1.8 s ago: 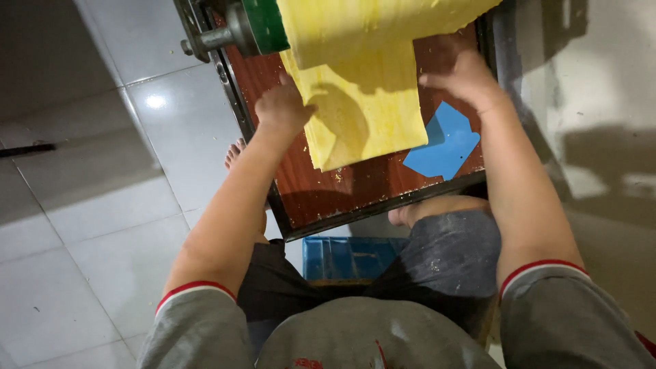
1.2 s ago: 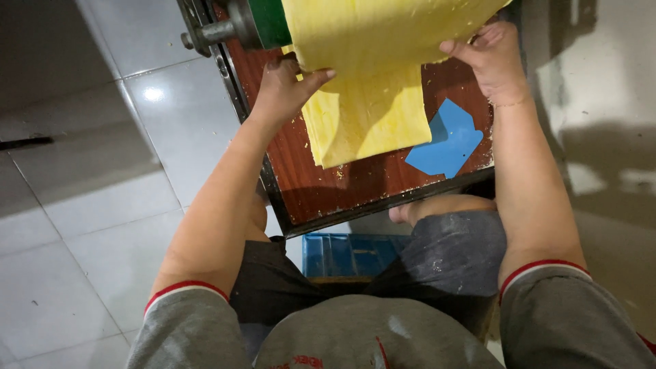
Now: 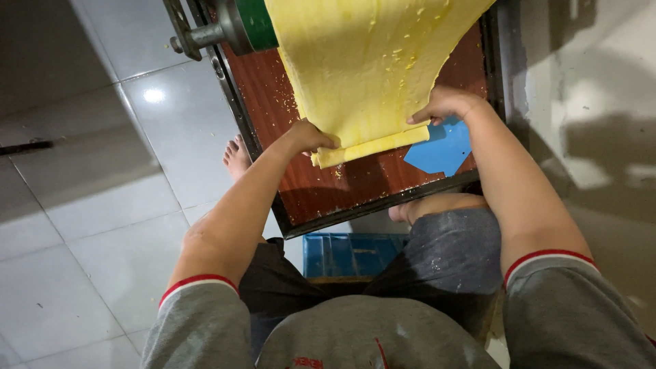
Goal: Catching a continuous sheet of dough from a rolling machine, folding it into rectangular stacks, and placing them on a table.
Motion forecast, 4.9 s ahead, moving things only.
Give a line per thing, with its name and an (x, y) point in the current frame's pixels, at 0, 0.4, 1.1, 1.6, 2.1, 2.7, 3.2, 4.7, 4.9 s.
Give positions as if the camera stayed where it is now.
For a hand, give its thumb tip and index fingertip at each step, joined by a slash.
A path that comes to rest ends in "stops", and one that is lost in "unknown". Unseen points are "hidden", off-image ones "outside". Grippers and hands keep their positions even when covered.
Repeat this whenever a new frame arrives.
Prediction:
yellow dough sheet: (364, 80) (358, 82) (360, 79) (373, 37) (372, 34) (374, 44) (368, 44) (366, 54) (367, 55)
left hand: (334, 148)/(319, 133) (336, 150)/(312, 139) (316, 97)/(278, 69) (322, 72)/(313, 57) (316, 89)/(320, 81) (328, 135)/(330, 135) (332, 142)/(334, 144) (330, 106)/(312, 83) (317, 103)/(289, 86)
right hand: (410, 124)/(427, 119) (408, 124)/(423, 115) (423, 79)/(439, 52) (456, 15)/outside (447, 64)/(451, 52) (424, 109)/(435, 105) (421, 113)/(429, 105) (431, 65)/(441, 60) (410, 78)/(431, 82)

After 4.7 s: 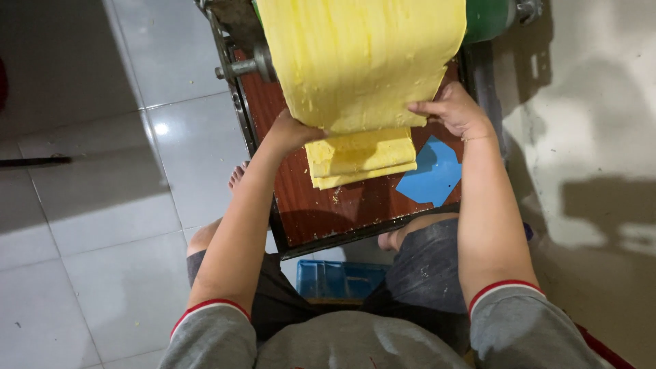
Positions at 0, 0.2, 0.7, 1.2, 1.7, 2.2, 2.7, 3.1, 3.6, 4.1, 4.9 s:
yellow dough sheet: (361, 97) (362, 97) (358, 124) stops
left hand: (329, 136)/(315, 118) (319, 133)/(296, 120) (330, 155)/(314, 146) (327, 171)/(313, 168) (328, 128)/(310, 122) (321, 101)/(317, 101) (322, 98)/(312, 72) (341, 181)/(338, 122) (340, 179)/(333, 126) (300, 158)/(298, 149) (333, 236)/(330, 227)
right hand: (414, 110)/(422, 106) (396, 117)/(413, 122) (406, 141)/(410, 137) (403, 157)/(410, 152) (379, 138)/(386, 127) (382, 143)/(384, 132) (351, 171)/(356, 115) (358, 180)/(363, 121) (360, 178)/(361, 121) (413, 182)/(419, 154) (426, 344)/(456, 351)

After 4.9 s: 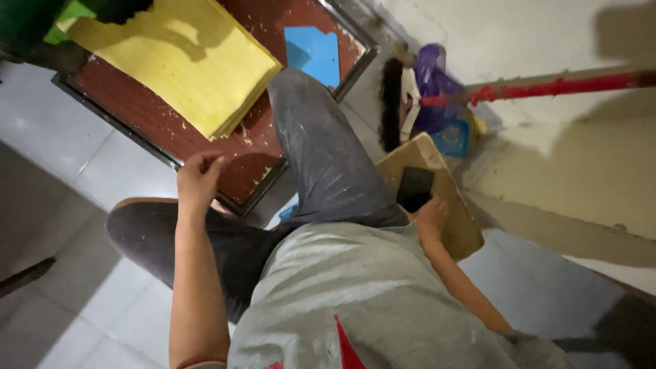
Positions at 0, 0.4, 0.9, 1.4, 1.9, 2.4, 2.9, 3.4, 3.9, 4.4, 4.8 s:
yellow dough sheet: (184, 59) (184, 59) (184, 59) (199, 67) (197, 61) (195, 61) (209, 84) (206, 82) (219, 89) (237, 98) (230, 93)
left hand: (226, 160)/(222, 155) (232, 155)/(229, 151) (215, 139)/(199, 140) (192, 105)/(200, 125) (184, 93)/(195, 102) (203, 100)/(204, 110) (227, 131)/(225, 139) (198, 118)/(217, 132) (204, 117)/(216, 140) (227, 139)/(231, 157) (202, 115)/(211, 129)
right hand: (404, 205)/(435, 193) (411, 203)/(430, 202) (436, 183)/(460, 179) (442, 156)/(466, 143) (423, 154)/(438, 145) (420, 157)/(429, 143) (410, 150)/(415, 136) (256, 50)/(272, 36) (260, 55)/(282, 52) (256, 65)/(269, 61) (247, 65)/(271, 59)

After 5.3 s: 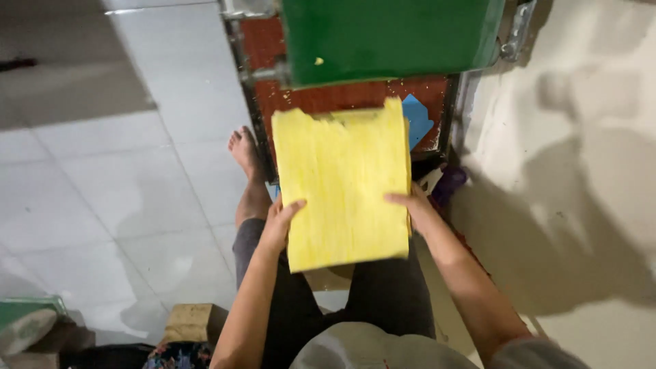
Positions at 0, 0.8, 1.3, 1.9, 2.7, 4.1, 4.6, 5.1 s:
yellow dough sheet: (343, 188) outside outside outside hidden hidden hidden hidden
left hand: (311, 200)/(304, 190) outside outside outside unknown
right hand: (377, 197)/(382, 179) outside/(248, 340) outside unknown

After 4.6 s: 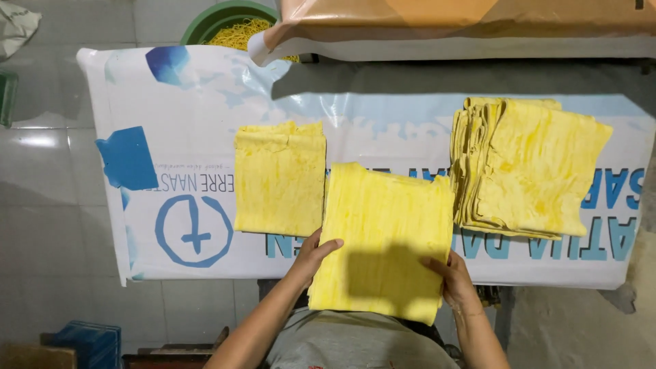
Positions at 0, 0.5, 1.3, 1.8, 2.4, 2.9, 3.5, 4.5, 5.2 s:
yellow dough sheet: (383, 242) (409, 165) (393, 150) (393, 148) (393, 148) (393, 148) hidden hidden hidden
left hand: (330, 244)/(327, 231) (371, 182)/(351, 161) (363, 176)/(338, 161) (301, 255)/(298, 235) (231, 360)/(227, 352) outside outside outside outside
right hand: (418, 260)/(423, 247) (440, 190)/(472, 171) (383, 188)/(404, 158) (425, 196)/(425, 184) (350, 283)/(348, 275) (276, 259)/(276, 247) (136, 243)/(135, 235) outside outside

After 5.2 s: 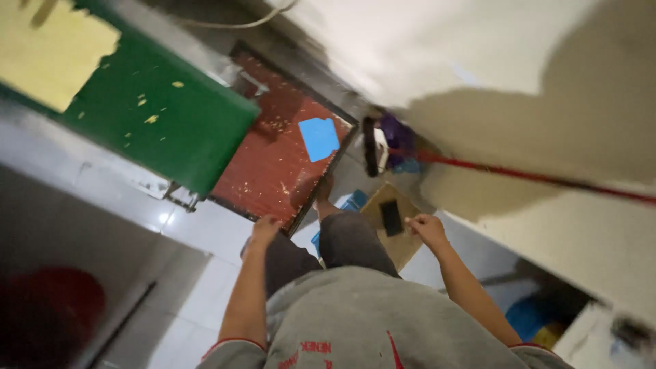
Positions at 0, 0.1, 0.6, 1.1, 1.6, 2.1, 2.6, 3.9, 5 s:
blue plastic dough scraper: (319, 138) (319, 138) (319, 138) (319, 125) (314, 129) (281, 97) hidden (296, 140) (313, 157)
left hand: (283, 219)/(277, 215) (288, 219)/(284, 215) (278, 216)/(261, 212) (233, 158)/(229, 172) (256, 151)/(241, 142) (263, 162)/(233, 163) (296, 186)/(262, 181) (293, 185)/(264, 184) (292, 171)/(283, 165)
right hand: (406, 220)/(408, 226) (400, 206)/(399, 213) (331, 161)/(340, 151) (316, 135)/(338, 115) (318, 131)/(322, 123) (287, 108)/(281, 102) (278, 110)/(275, 105) (309, 142)/(309, 140) (318, 162)/(318, 154)

